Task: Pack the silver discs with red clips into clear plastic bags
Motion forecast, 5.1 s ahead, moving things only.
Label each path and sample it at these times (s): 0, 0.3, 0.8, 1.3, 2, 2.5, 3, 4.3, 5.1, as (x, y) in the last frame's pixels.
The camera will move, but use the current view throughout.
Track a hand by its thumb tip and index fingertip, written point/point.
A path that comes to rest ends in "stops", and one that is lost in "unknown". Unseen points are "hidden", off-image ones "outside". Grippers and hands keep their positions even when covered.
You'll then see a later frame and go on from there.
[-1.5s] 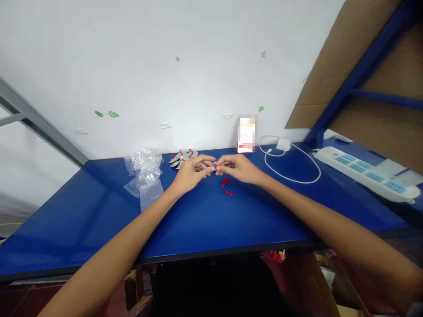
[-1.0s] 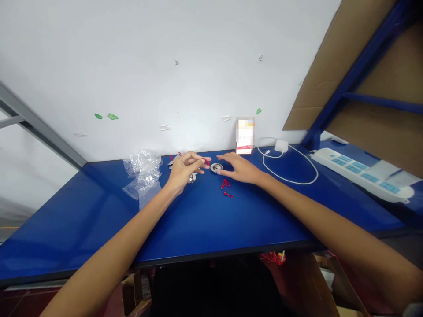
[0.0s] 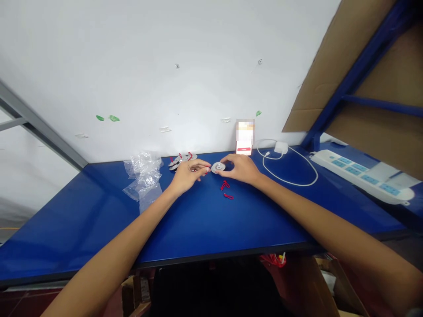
silver disc: (218, 166) (219, 162) (217, 163) (211, 167) (211, 168) (211, 171) (211, 170) (213, 177) (184, 167)
red clip: (208, 169) (209, 169) (211, 165) (211, 167) (210, 169) (210, 170) (211, 169) (214, 173) (184, 163)
left hand: (211, 169)/(211, 167) (213, 170)/(212, 168) (210, 166)/(215, 165) (209, 167)/(212, 167) (209, 169)/(211, 171) (207, 172)/(209, 175) (214, 170)/(210, 170) (215, 175)/(216, 177) (183, 157)/(185, 158)
right hand: (218, 171)/(221, 165) (217, 169)/(220, 159) (215, 162)/(213, 165) (211, 168)/(205, 166) (210, 173)/(206, 167) (210, 176)/(206, 167) (212, 170)/(213, 172) (220, 168)/(214, 172) (219, 176)/(213, 168)

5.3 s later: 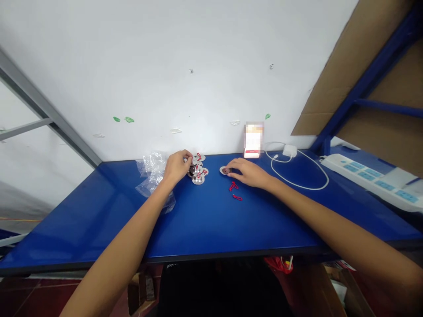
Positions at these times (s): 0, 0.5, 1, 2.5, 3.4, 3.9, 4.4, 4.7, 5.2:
silver disc: (225, 170) (225, 170) (229, 162) (216, 165) (215, 166) (217, 167) stops
left hand: (190, 159)/(193, 158) (195, 158)/(200, 158) (201, 160)/(206, 160) (214, 166)/(213, 167) (213, 166)/(212, 168) (216, 166)/(214, 169) stops
right hand: (228, 174)/(222, 172) (224, 176)/(222, 169) (227, 168)/(228, 161) (225, 175)/(225, 168) (226, 173)/(226, 165) (226, 174)/(225, 166) (226, 175)/(223, 166) (226, 174)/(223, 166) (226, 174)/(228, 170)

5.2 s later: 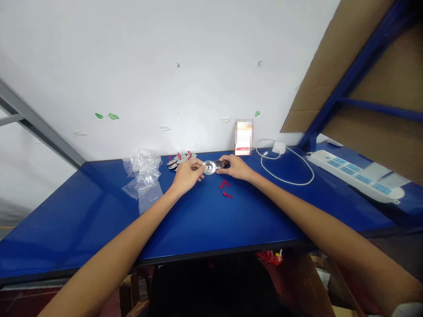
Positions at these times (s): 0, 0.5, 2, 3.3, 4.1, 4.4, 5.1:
red clip: (226, 183) (226, 183) (226, 183) (224, 178) (223, 162) (218, 167) (214, 170)
left hand: (208, 167)/(207, 168) (207, 167)/(206, 169) (217, 178)/(216, 161) (212, 176)/(213, 162) (210, 172)/(208, 166) (208, 174)/(212, 167) (208, 176)/(212, 167)
right hand: (217, 172)/(219, 168) (217, 172)/(215, 164) (216, 167)/(217, 173) (227, 180)/(228, 180) (220, 168)/(220, 161) (216, 170)/(215, 172) (215, 175)/(212, 173)

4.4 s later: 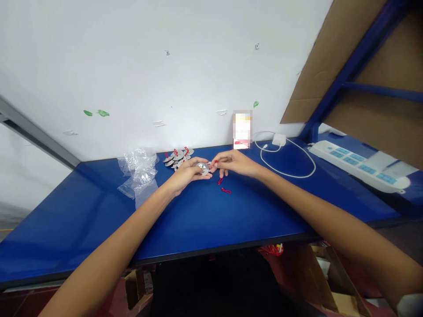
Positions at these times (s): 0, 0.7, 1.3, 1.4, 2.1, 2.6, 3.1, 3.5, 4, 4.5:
silver disc: (203, 168) (203, 167) (203, 166) (203, 166) (205, 165) (208, 168) (209, 165) (210, 166) (210, 161) (211, 157)
left hand: (205, 170)/(209, 163) (205, 172)/(209, 162) (206, 169)/(208, 163) (208, 166)/(208, 164) (205, 164)/(211, 160) (208, 165)/(215, 163) (209, 164)/(216, 161) (209, 160)/(219, 161) (210, 162)/(217, 157) (214, 167)/(217, 152)

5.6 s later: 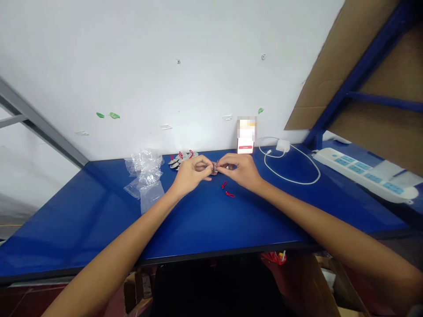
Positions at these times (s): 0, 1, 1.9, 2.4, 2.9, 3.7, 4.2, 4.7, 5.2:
silver disc: (214, 168) (214, 162) stops
left hand: (217, 166)/(213, 168) (214, 162)/(213, 161) (218, 169)/(216, 159) (220, 170)/(216, 158) (220, 170)/(217, 158) (222, 172)/(217, 160) (223, 175)/(218, 161) (219, 168)/(214, 157) (220, 170)/(216, 159)
right hand: (215, 167)/(216, 171) (218, 163)/(215, 160) (219, 164)/(217, 165) (218, 164)/(219, 165) (220, 163)/(217, 164) (217, 164)/(219, 164) (215, 166)/(225, 162) (218, 170)/(219, 156) (218, 168)/(220, 161)

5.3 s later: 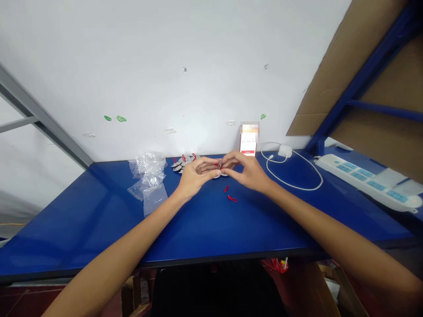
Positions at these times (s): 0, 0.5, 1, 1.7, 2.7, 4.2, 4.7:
silver disc: (220, 165) (222, 166) (220, 170) (186, 159) hidden hidden hidden
red clip: (219, 165) (222, 166) (221, 169) (185, 158) hidden hidden hidden
red clip: (226, 188) (226, 188) (226, 188) (226, 188) (227, 188) (207, 167) (212, 168)
left hand: (223, 174)/(219, 163) (221, 170)/(221, 166) (220, 169)/(219, 170) (183, 154)/(184, 156) (217, 181)/(221, 183) (211, 168)/(213, 167) (213, 171)/(216, 169)
right hand: (221, 172)/(223, 165) (219, 175)/(215, 160) (219, 178)/(215, 163) (223, 168)/(220, 156) (230, 188)/(227, 191) (217, 172)/(214, 166) (216, 168)/(218, 172)

